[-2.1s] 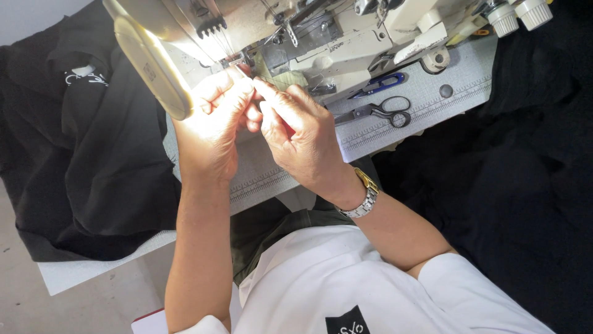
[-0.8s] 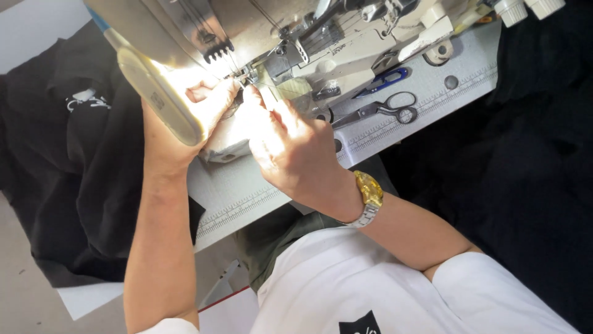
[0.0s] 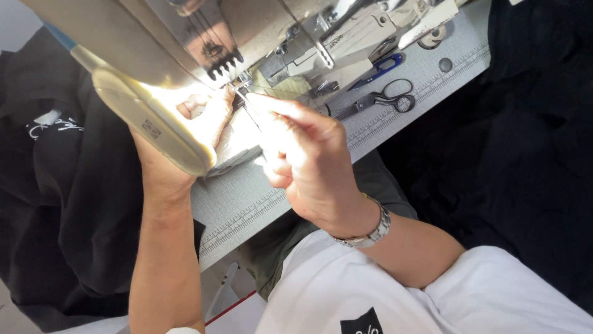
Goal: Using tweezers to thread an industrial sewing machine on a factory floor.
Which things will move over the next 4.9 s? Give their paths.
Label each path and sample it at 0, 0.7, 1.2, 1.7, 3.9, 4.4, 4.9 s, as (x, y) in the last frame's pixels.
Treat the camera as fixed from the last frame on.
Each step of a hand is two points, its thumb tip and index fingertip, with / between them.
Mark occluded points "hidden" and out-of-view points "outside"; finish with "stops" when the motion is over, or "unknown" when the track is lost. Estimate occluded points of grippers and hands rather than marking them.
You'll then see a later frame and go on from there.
small red-handled screwdriver: (254, 118) (318, 111) (324, 120) (337, 116) outside hidden hidden
left hand: (233, 97)/(187, 86) (232, 98)/(201, 117) (215, 97)/(209, 121) (212, 103)/(208, 116) unknown
right hand: (269, 114)/(249, 97) (287, 120)/(296, 84) (307, 120)/(297, 116) (317, 117)/(311, 119) outside outside outside/(478, 8)

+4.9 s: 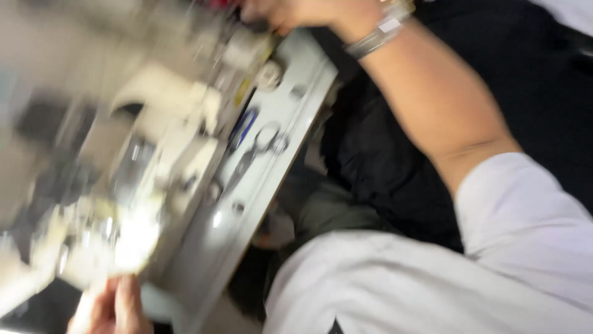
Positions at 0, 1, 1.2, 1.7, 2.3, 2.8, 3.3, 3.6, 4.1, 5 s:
black metal scissors: (252, 155) (252, 155) (251, 165) (230, 213) (219, 253) (210, 231) outside (165, 328) outside (147, 296)
long metal tweezers: hidden (251, 183) hidden hidden hidden hidden (201, 330) (207, 300) (204, 311) (221, 227)
thin dark sewing thread: hidden hidden hidden hidden (68, 312) (81, 315) (76, 314) (71, 322) (71, 315) (74, 312)
left hand: (120, 273)/(135, 285) outside outside outside/(195, 331) (175, 288)/(175, 274) (118, 314)/(128, 320) (108, 317)/(115, 319) (106, 322)/(111, 320) (111, 307)/(118, 306) (102, 328)/(108, 328)
right hand: (238, 63)/(257, 73) (256, 177)/(238, 165) (257, 168)/(255, 157) (245, 237)/(224, 232) (227, 271)/(238, 274) (243, 222)/(260, 223) outside/(181, 330) outside/(162, 310) outside/(155, 308) (245, 192)/(229, 213)

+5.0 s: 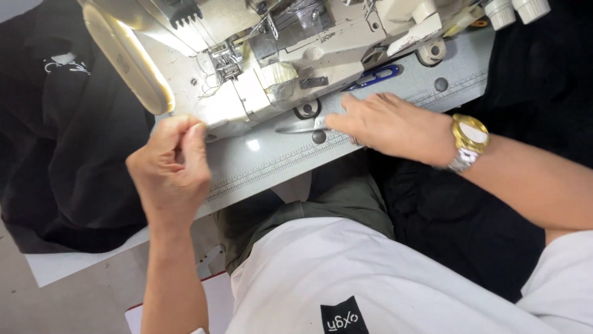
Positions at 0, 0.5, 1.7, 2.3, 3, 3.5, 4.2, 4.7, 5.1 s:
black metal scissors: (320, 123) (337, 109) stops
long metal tweezers: (335, 130) (357, 106) (285, 156) (271, 156) (269, 157) (274, 150) (296, 99) (287, 84) (284, 82)
left hand: (195, 128)/(201, 132) (174, 106)/(164, 141) (203, 116)/(213, 113) (212, 117)/(220, 114) (212, 118)/(220, 120) (209, 122)/(211, 121) (210, 62)/(196, 68) (208, 68)/(207, 64) (206, 65)/(203, 71)
right hand: (374, 119)/(346, 125) (355, 124)/(371, 126) (239, 155)/(251, 147) (239, 146)/(240, 133) (237, 146)/(238, 134) (242, 137)/(242, 129) (277, 89)/(262, 85) (249, 73)/(245, 66) (249, 73)/(243, 64)

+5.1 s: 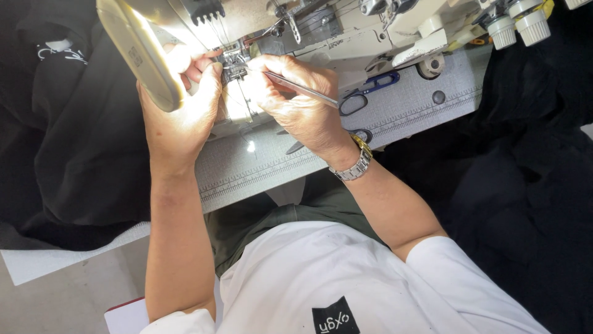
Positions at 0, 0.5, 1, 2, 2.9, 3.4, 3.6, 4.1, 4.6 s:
long metal tweezers: (293, 85) (293, 90) (291, 93) (301, 76) (299, 82) (300, 76) stops
left hand: (213, 62)/(210, 68) (213, 64)/(210, 71) (213, 67)/(214, 63) (217, 66)/(215, 67) (217, 65)/(215, 72) (218, 65)/(209, 75) (216, 66)/(207, 76) (211, 71)/(198, 88) (207, 71)/(219, 73)

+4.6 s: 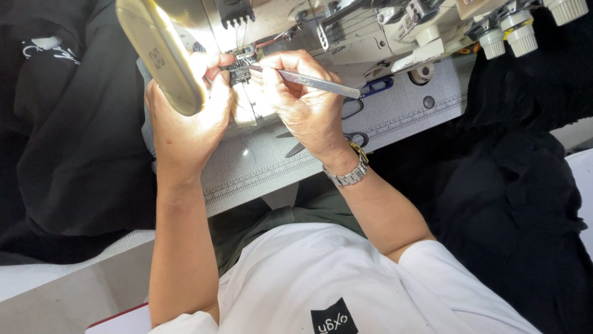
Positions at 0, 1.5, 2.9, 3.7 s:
black metal scissors: (347, 122) (347, 122) (355, 152) (271, 187)
long metal tweezers: (308, 81) (341, 128) hidden hidden
thin dark sewing thread: hidden (251, 80) (232, 94) (227, 95)
left hand: (214, 73)/(227, 75) (277, 150)/(291, 125) (226, 108)/(192, 154) (233, 127)/(237, 130)
right hand: (267, 68)/(265, 70) (315, 143)/(307, 152) (377, 165)/(346, 159) (310, 237)/(244, 175)

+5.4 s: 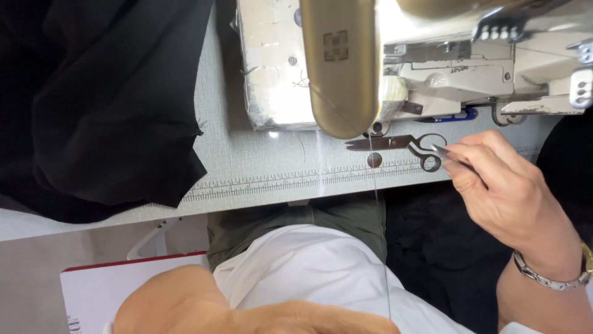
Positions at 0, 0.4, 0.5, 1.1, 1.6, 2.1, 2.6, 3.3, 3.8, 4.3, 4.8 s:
long metal tweezers: (459, 162) (544, 226) (536, 232) (382, 225) (372, 215) (374, 218) (373, 217) (373, 218) (392, 219) (389, 192) (414, 184)
right hand: (449, 165)/(446, 152) (540, 241)/(491, 196) (517, 232)/(492, 204) (341, 194)/(366, 192) (337, 183)/(352, 181) (333, 183)/(349, 181) (332, 181)/(349, 179) (330, 181)/(346, 180) (337, 166)/(349, 177) (355, 147)/(367, 147) (388, 145)/(395, 150)

